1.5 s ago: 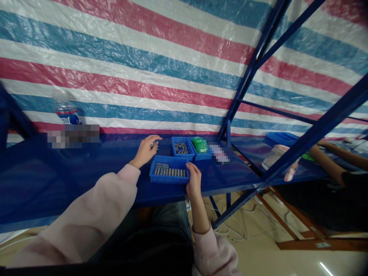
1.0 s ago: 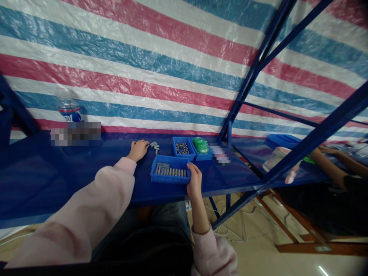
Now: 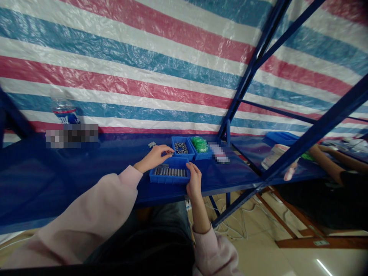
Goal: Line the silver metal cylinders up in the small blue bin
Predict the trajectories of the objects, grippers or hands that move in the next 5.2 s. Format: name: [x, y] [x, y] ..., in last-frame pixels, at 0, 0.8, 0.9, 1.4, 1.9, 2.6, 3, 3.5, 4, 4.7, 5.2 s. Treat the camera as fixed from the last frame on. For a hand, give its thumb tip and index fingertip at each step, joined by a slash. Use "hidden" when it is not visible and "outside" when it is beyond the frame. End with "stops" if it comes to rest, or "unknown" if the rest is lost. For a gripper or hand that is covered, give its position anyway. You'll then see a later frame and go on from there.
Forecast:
silver metal cylinder: [171, 153] [171, 166] [171, 166] [171, 167] hidden hidden hidden hidden hidden hidden hidden
silver metal cylinder: [155, 152] [155, 152] [155, 152] [155, 152] [155, 152] hidden hidden [155, 151] [157, 143] hidden hidden
left hand: [171, 153]/[174, 152] [173, 166]/[177, 166] [173, 167]/[177, 167] [173, 167]/[177, 168] [168, 166]/[179, 168] [167, 160]/[175, 159] [158, 151]/[152, 151] [154, 152]/[158, 149] [157, 144]/[160, 140] [174, 165]/[181, 169] [172, 167]/[176, 171]

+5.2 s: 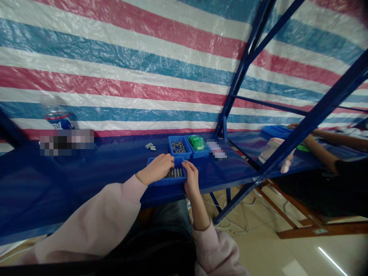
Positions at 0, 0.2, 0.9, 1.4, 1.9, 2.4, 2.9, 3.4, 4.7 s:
silver metal cylinder: [153, 149] [153, 149] [153, 149] [153, 151] [154, 153] [174, 164] [174, 169] hidden hidden
left hand: [169, 167]/[174, 171] [168, 167]/[178, 165] [169, 163]/[178, 158] [148, 153]/[155, 147] [156, 154]/[158, 153] [175, 164]/[179, 162] [173, 169]/[178, 170] [163, 150]/[170, 143] [149, 150]/[152, 147]

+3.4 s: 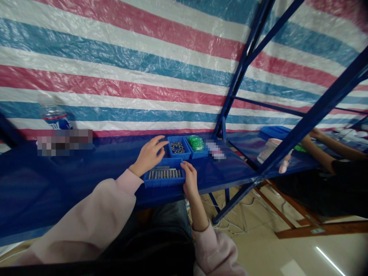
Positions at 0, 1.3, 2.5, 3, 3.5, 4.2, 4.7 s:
silver metal cylinder: hidden [147, 148] [177, 167] [177, 168] hidden hidden hidden
left hand: [163, 150]/[169, 143] [148, 151]/[151, 147] [177, 166]/[182, 168] [176, 168]/[179, 170] [176, 169]/[179, 170] [176, 169]/[181, 166] [176, 169]/[178, 166]

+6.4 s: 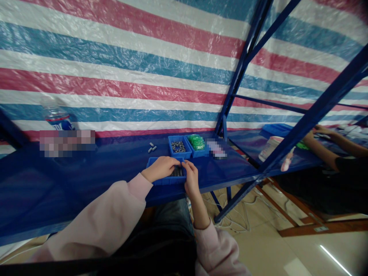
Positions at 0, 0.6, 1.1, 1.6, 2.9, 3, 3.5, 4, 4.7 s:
silver metal cylinder: [150, 150] [150, 150] [150, 150] [151, 152] [177, 162] [177, 163] [175, 166] hidden hidden
left hand: [174, 166]/[182, 167] [174, 166]/[179, 170] [153, 150]/[155, 145] [152, 153]/[155, 153] [177, 166]/[181, 166] [177, 168]/[182, 167] [178, 170]/[178, 169] [177, 168]/[178, 169] [152, 146]/[156, 140]

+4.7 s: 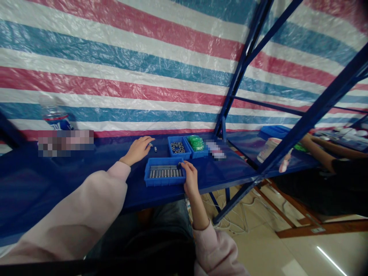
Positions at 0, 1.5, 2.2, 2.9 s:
silver metal cylinder: [151, 145] [149, 151] [177, 162] hidden
left hand: [152, 147]/[156, 141] [152, 155]/[154, 153] [176, 164]/[182, 163] [171, 157]/[176, 153]

